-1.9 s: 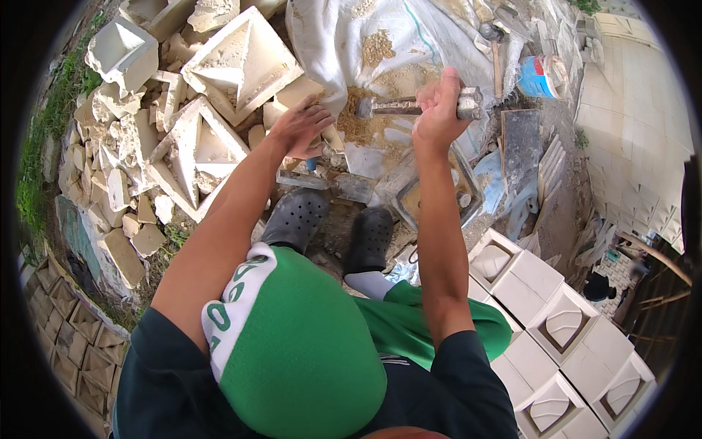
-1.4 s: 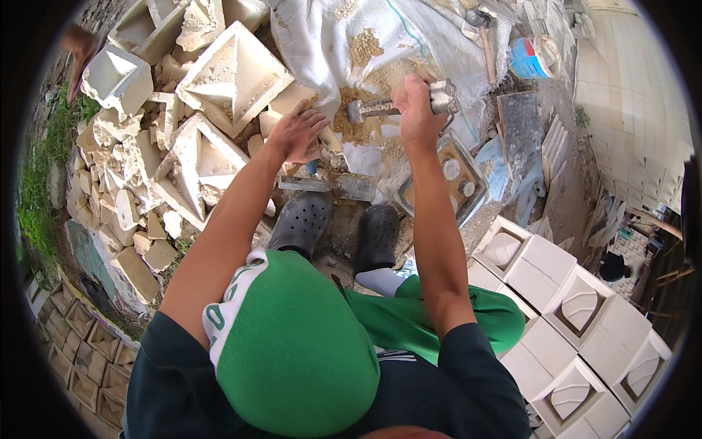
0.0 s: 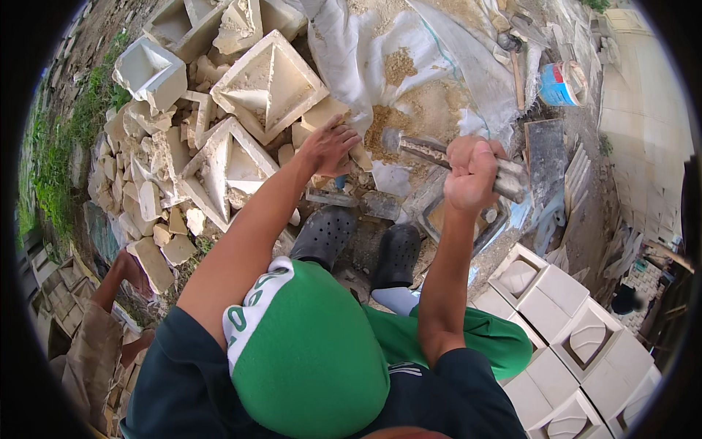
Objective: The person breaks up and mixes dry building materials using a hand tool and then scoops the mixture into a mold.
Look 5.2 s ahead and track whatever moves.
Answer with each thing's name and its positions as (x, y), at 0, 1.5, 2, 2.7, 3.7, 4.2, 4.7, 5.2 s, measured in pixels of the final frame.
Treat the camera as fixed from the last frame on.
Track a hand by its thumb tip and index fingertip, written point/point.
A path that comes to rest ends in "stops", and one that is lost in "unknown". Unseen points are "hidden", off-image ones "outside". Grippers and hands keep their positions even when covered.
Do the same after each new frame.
metal tamping tool with block head: (450, 157) (459, 144) (441, 138) (478, 154) (577, 282) (552, 310) (551, 267) (529, 216)
left hand: (350, 166)/(358, 138) (356, 162)/(363, 138) (358, 164)/(366, 140) (356, 162)/(367, 137) (373, 158)/(370, 162) (373, 148)/(368, 155) (379, 144)/(375, 145) (384, 141)/(394, 144)
right hand: (475, 143)/(473, 160) (478, 116)/(472, 136) (448, 114)/(444, 136) (501, 123)/(499, 145) (633, 313)/(615, 322) (601, 342)/(586, 350) (610, 281)/(592, 293) (581, 205)/(571, 227)

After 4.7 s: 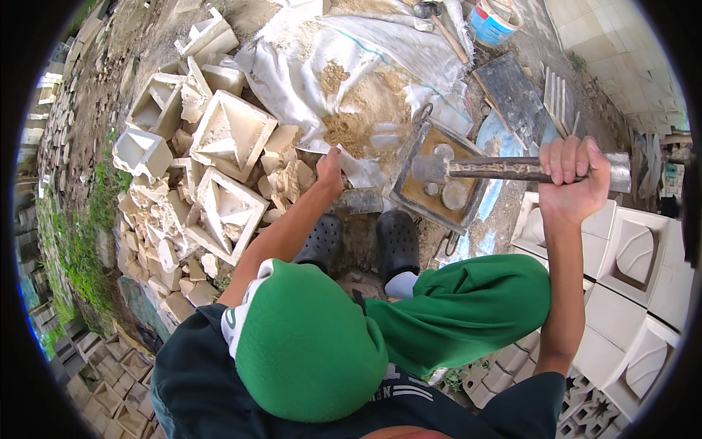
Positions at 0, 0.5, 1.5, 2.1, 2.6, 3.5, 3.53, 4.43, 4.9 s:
metal tamping tool with block head: (516, 169) (458, 129) (453, 131) (463, 132) (462, 133) (461, 134) (461, 133) (467, 139) (466, 144)
left hand: (340, 150)/(339, 152) (339, 144)/(351, 144) (330, 129)/(351, 119) unknown
right hand: (596, 145)/(586, 174) (504, 86)/(509, 114) (492, 92)/(501, 123) (505, 99)/(511, 131) (504, 101)/(511, 133) (504, 103)/(511, 132) (504, 103)/(511, 132) (506, 109)/(513, 141) (493, 113)/(506, 145)

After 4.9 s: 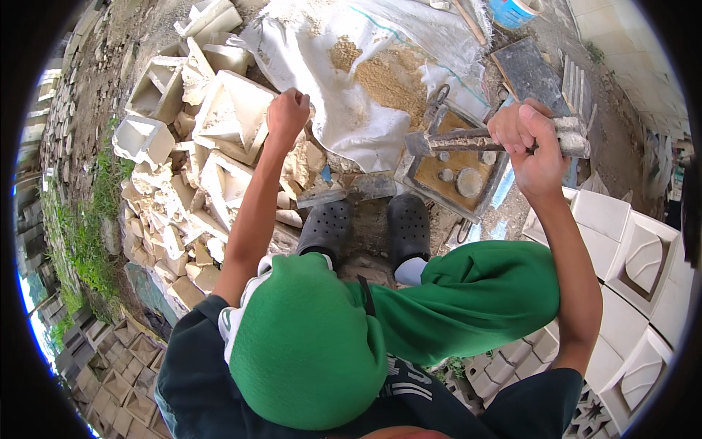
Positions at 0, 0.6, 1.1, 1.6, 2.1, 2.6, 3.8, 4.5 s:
left hand: (309, 97)/(300, 100) (261, 60)/(260, 58) (340, 109)/(339, 96) (327, 150)/(334, 142) (337, 152)/(341, 148) (390, 156)/(398, 149) (389, 123)/(402, 111) (409, 124)/(421, 110)
right hand: (523, 108)/(534, 144) (533, 108)/(538, 139) (532, 109)/(537, 142) (535, 113)/(541, 144) (535, 111)/(540, 142) (540, 118)/(543, 148) (551, 129)/(553, 154) (550, 129)/(552, 155)

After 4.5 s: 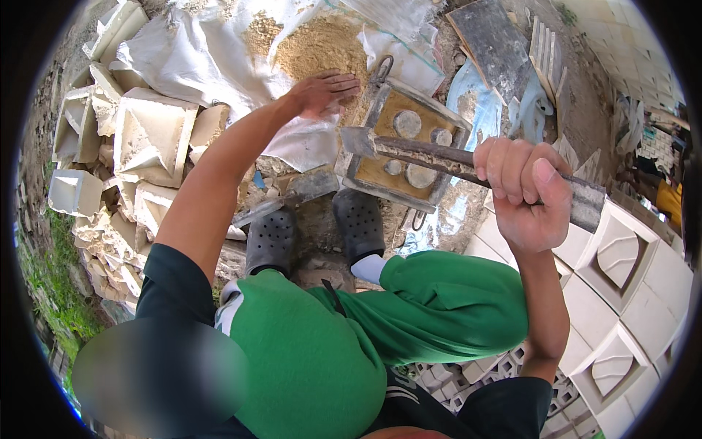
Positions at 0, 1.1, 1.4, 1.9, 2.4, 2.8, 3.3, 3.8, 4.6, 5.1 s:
metal tamping tool with block head: (465, 165) (470, 163) (458, 163) (458, 168) (438, 185) (431, 185) (430, 186) (436, 178) (270, 111) (300, 119)
white woven sack: (296, 57) (296, 57) (296, 57) (296, 57) (287, 52) (282, 46) stops
beige broken block chunk: (209, 124) (209, 124) (209, 124) (209, 124) (209, 124) (214, 121) (247, 119) (274, 108) stops
left hand: (346, 104)/(360, 85) (323, 57)/(285, 37) (339, 50)/(300, 27) (309, 117)/(274, 94) (297, 136)/(278, 113) (222, 130)/(219, 118) (241, 118)/(232, 119) (259, 136)/(252, 110) (237, 111)/(233, 115) (227, 118)/(230, 117)
right hand: (540, 167)/(535, 195) (545, 163)/(537, 193) (540, 159)/(535, 191) (540, 154)/(535, 189) (504, 157)/(509, 193) (483, 145)/(495, 182) (468, 144)/(481, 183) (484, 136)/(493, 175) (307, 6)/(332, 62) (340, 26)/(350, 70)

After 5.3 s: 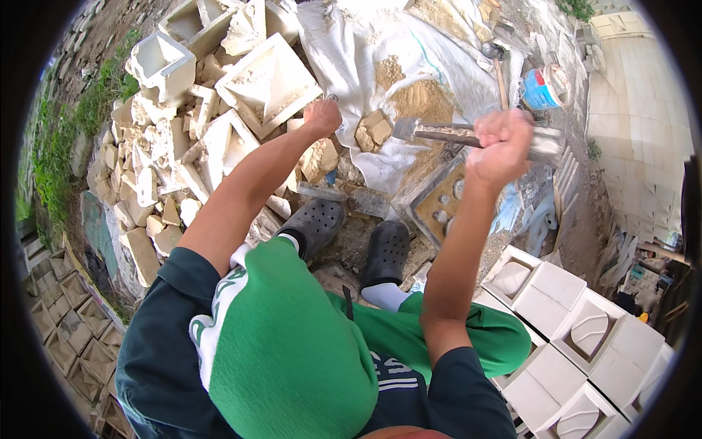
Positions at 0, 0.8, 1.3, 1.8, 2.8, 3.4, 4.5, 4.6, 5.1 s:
metal tamping tool with block head: (472, 135) (437, 131) (443, 103) (433, 117) (461, 138) (446, 127) (442, 141) (461, 145) (463, 139)
left hand: (336, 114)/(332, 116) (330, 116)/(321, 116) (338, 63)/(323, 52) (396, 99)/(384, 76) (335, 174)/(336, 157) (342, 173)/(342, 158) (344, 177)/(340, 164) stops
right hand: (508, 109)/(499, 132) (459, 105)/(459, 121) (456, 74)/(442, 85) (440, 92)/(430, 105) (494, 98)/(485, 110) (474, 101)/(468, 118) (476, 120)/(469, 136) (491, 124)/(483, 140) (487, 109)/(476, 125)

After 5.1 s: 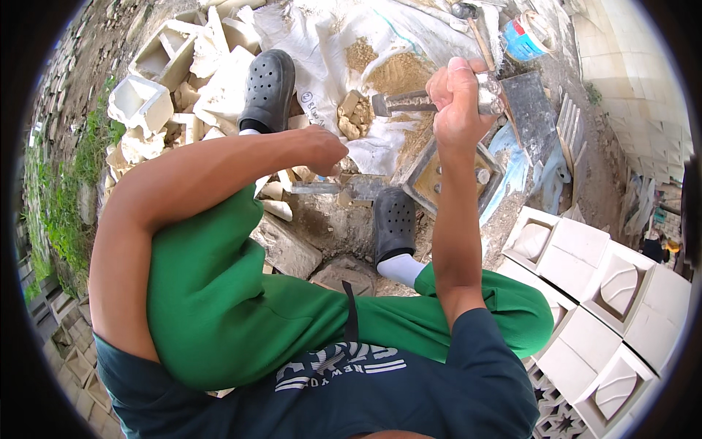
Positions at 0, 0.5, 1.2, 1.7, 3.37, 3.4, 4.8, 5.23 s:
metal tamping tool with block head: (430, 101) (420, 105) (394, 92) (394, 93) (383, 43) (390, 40) (373, 68) (378, 73)
right hand: (447, 63)/(441, 83) (432, 73)/(427, 94) (407, 65)/(403, 80) (407, 56)/(405, 77) outside/(389, 15) outside/(398, 18) (367, 40)/(372, 57) (384, 39)/(386, 49)

